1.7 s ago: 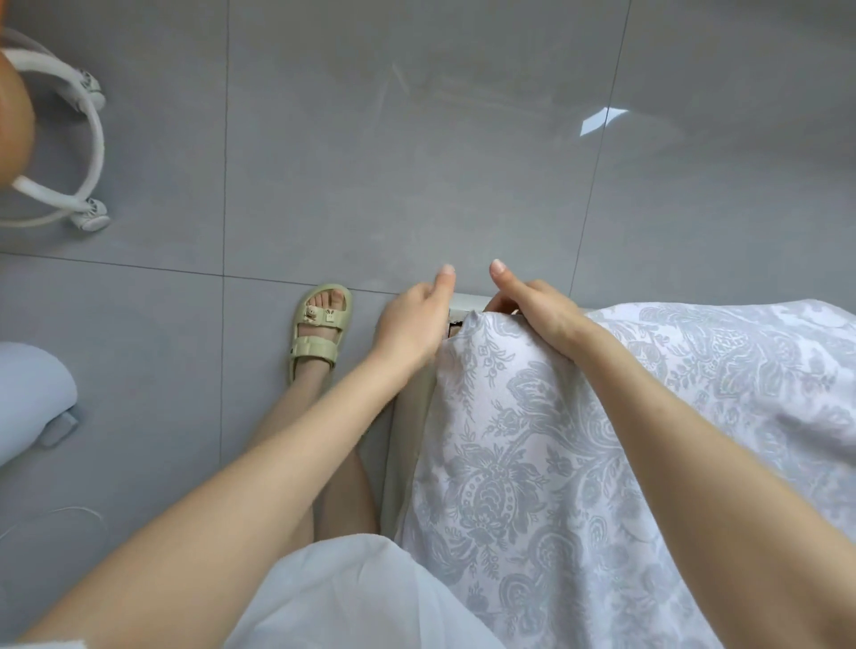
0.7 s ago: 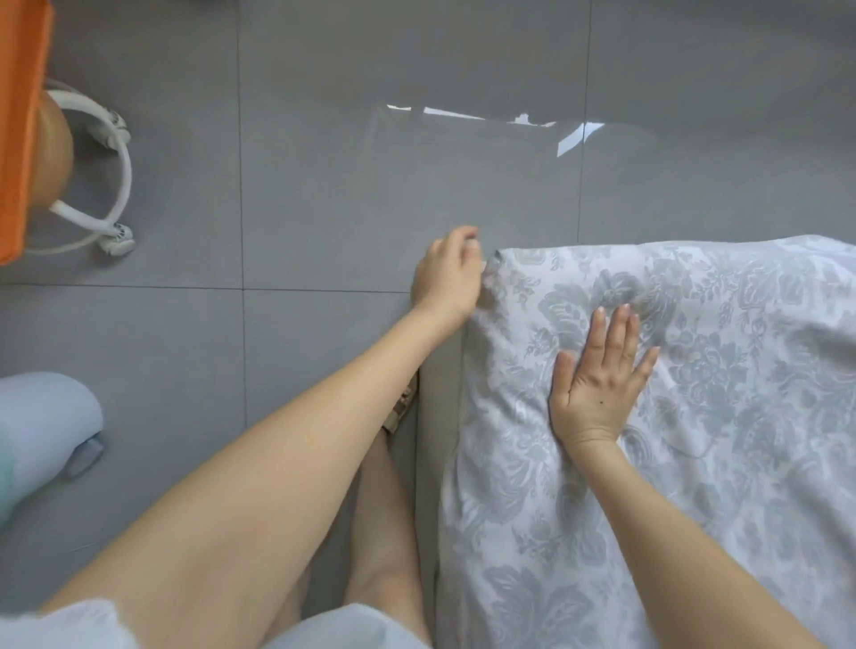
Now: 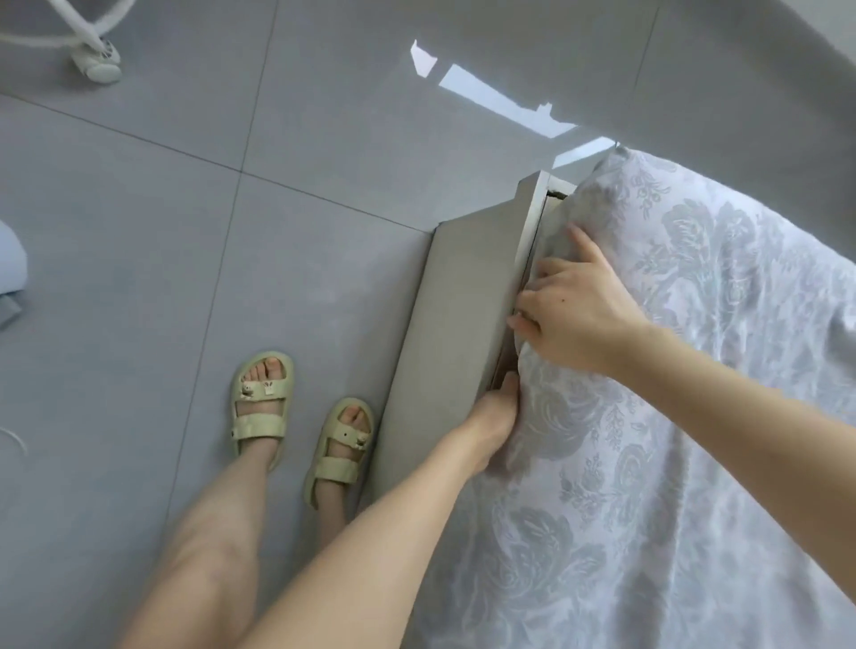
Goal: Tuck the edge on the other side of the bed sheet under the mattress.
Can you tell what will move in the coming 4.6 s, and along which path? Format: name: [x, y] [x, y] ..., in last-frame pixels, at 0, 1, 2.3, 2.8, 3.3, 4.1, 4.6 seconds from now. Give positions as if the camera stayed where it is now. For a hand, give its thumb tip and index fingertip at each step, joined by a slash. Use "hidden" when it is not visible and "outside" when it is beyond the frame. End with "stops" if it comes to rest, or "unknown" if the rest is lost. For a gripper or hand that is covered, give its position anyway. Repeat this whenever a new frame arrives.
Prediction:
grey floral bed sheet: [655, 442] [654, 426] [628, 482] [614, 461] [628, 466] [586, 618] outside
left hand: [508, 367]/[519, 384] [514, 299]/[532, 320] [423, 479]/[452, 500] [449, 508]/[476, 502] [414, 541]/[442, 540] [391, 632]/[429, 634] outside
right hand: [520, 299]/[541, 317] [519, 249]/[552, 249] [454, 402]/[501, 408] [411, 486]/[470, 477] [428, 490]/[469, 445] [401, 643]/[441, 614] outside

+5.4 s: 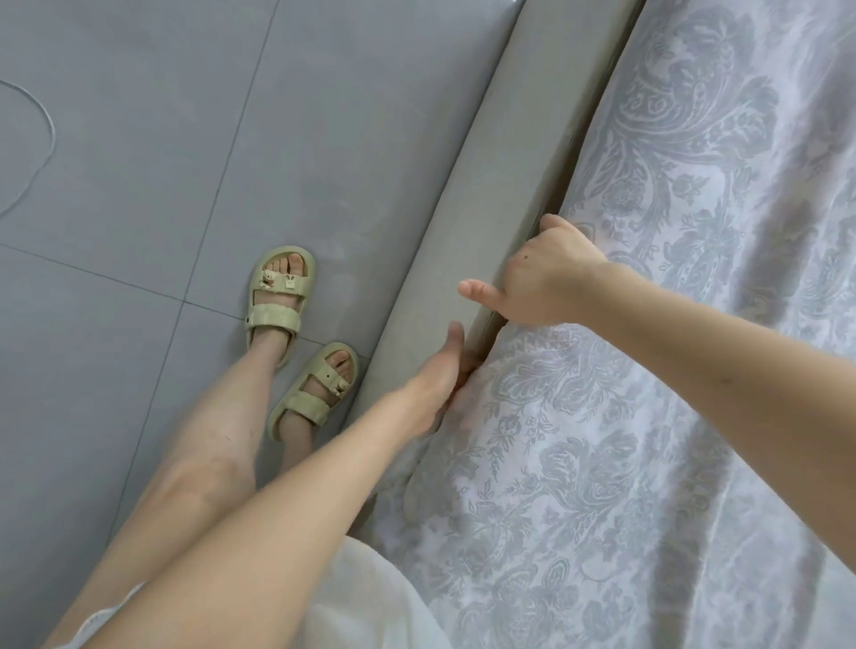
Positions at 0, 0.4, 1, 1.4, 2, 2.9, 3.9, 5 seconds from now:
grey floral bed sheet: [655, 395] [654, 386] [631, 431] [581, 488] [544, 507] [525, 560] outside outside
left hand: [454, 316]/[498, 359] [471, 346]/[496, 387] [374, 470]/[400, 480] [369, 478]/[398, 487] [406, 492]/[443, 506] [362, 558]/[388, 564] outside outside
right hand: [457, 286]/[534, 302] [445, 274]/[516, 294] [422, 502]/[447, 489] [385, 505]/[437, 480] [378, 495]/[431, 497] [347, 539]/[400, 513] outside outside/[326, 646]

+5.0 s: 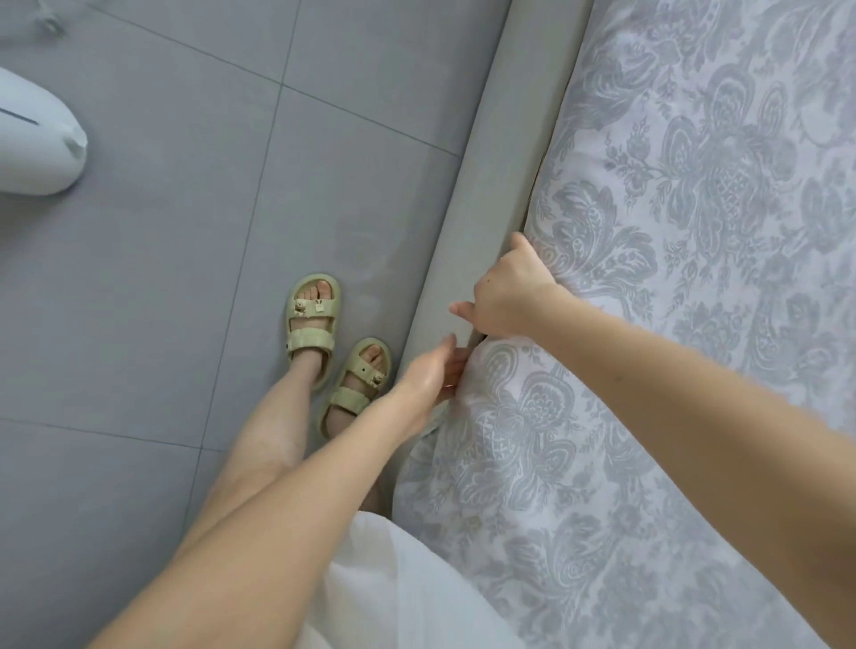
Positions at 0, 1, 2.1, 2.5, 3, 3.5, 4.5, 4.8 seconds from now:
grey floral bed sheet: [669, 308] [572, 430] [567, 534] [571, 542] [517, 588] [524, 611] outside outside
left hand: [453, 335]/[478, 355] [416, 464]/[448, 475] [381, 490]/[416, 504] [356, 550]/[377, 576] [344, 599]/[371, 590] [387, 588]/[421, 600] outside [331, 628]/[332, 641]
right hand: [447, 300]/[488, 299] [413, 428]/[474, 443] [393, 449]/[451, 452] [385, 581]/[435, 569] [349, 597]/[392, 581] [352, 602]/[395, 568] outside outside/[386, 634]

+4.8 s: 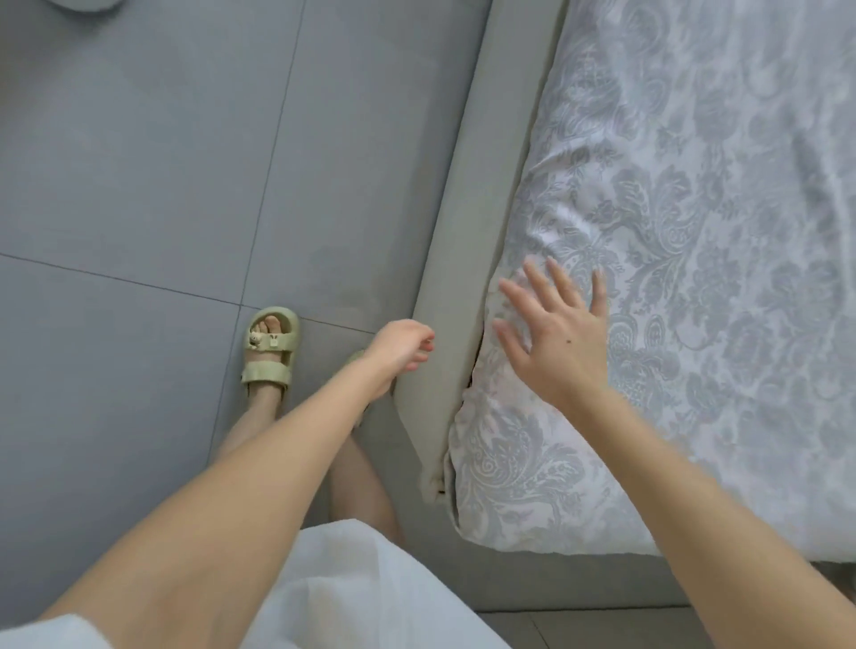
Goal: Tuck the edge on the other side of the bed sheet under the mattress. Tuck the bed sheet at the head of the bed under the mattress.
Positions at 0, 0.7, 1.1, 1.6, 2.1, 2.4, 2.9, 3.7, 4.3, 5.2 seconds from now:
grey floral bed sheet: [682, 294] [682, 294] [682, 294] [682, 294] [682, 294] [682, 294] [682, 294] [682, 294] outside outside
left hand: [429, 333]/[434, 339] outside unknown
right hand: [492, 328]/[495, 303] [623, 61]/[631, 110] unknown

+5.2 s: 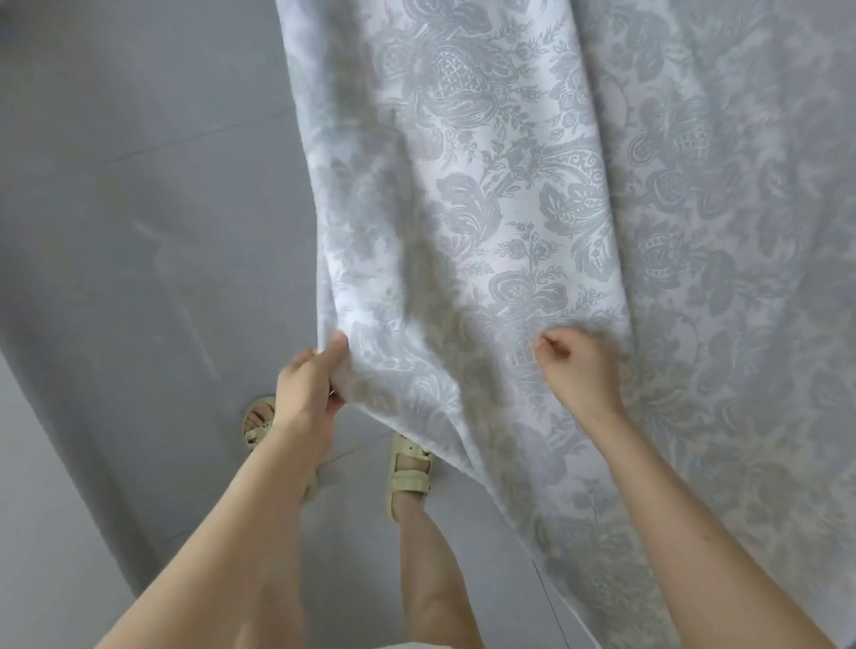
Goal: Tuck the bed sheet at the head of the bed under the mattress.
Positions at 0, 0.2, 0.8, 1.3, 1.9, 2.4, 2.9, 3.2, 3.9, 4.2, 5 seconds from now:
grey floral bed sheet: [602, 281] [573, 282] [557, 6] [557, 6] [557, 6] [557, 6] outside outside outside outside outside
left hand: [344, 336]/[338, 358] [298, 371]/[303, 403] [324, 311]/[328, 317] outside outside outside outside outside outside outside outside
right hand: [534, 339]/[535, 357] [536, 345]/[529, 342] [483, 333]/[493, 322] outside outside outside outside outside outside outside outside

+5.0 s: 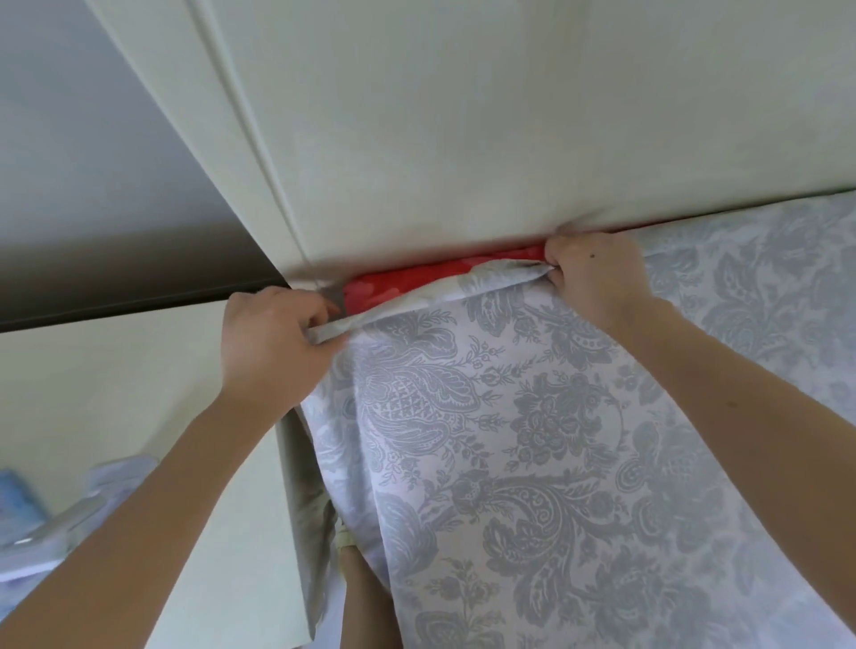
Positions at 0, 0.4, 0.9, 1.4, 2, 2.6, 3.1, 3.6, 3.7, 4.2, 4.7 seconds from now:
grey floral bed sheet: [588, 442] [600, 450] [570, 448] [543, 432] [531, 435] [565, 449] [657, 483] [640, 462] [642, 457] [614, 438] [613, 451]
left hand: [359, 330]/[324, 338] [365, 381]/[341, 365] [309, 284]/[296, 295] [339, 303]/[318, 318] [354, 281]/[393, 293] [371, 265]/[415, 282] [477, 262]/[509, 330] [455, 262]/[503, 265] [470, 252]/[498, 301] [400, 227]/[450, 279] [400, 247]/[462, 283]
right hand: [561, 283]/[567, 272] [594, 295]/[559, 269] [595, 255]/[605, 246] [516, 268]/[506, 255] [432, 293]/[420, 265] [482, 272]/[458, 228] [543, 193]/[536, 203] [496, 264]/[497, 256] [500, 253]/[493, 251] [425, 336]/[427, 277] [438, 375]/[426, 299]

